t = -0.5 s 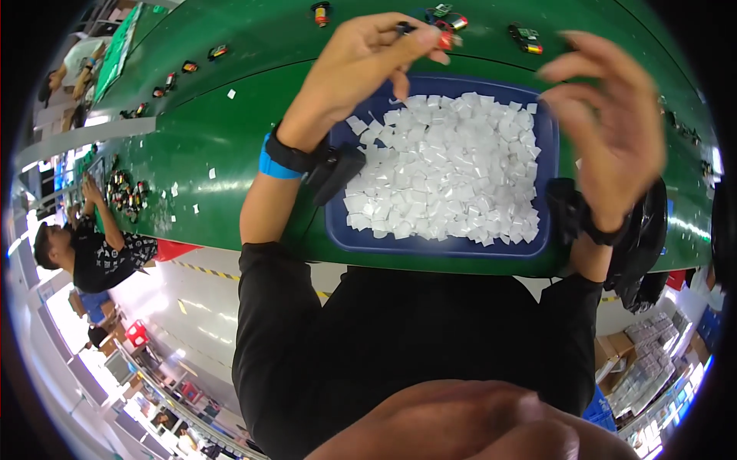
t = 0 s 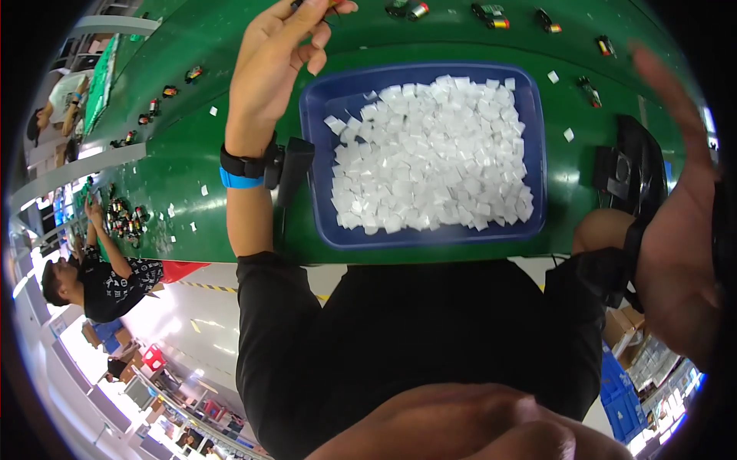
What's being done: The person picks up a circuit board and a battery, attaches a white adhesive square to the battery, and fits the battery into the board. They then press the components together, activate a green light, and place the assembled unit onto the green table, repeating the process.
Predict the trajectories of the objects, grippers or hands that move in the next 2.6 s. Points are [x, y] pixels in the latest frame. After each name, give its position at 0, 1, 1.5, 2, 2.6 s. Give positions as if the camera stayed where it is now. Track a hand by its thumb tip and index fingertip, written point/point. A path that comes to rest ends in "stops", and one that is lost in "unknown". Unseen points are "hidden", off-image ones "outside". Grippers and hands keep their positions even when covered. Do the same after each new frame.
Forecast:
circuit board assembly with red battery: [322, 6] [346, 19] [346, 24] [327, 12] hidden
left hand: outside [344, 12]/[353, 14] [347, 18]/[354, 18] [324, 7]/[327, 12] [355, 7]/outside

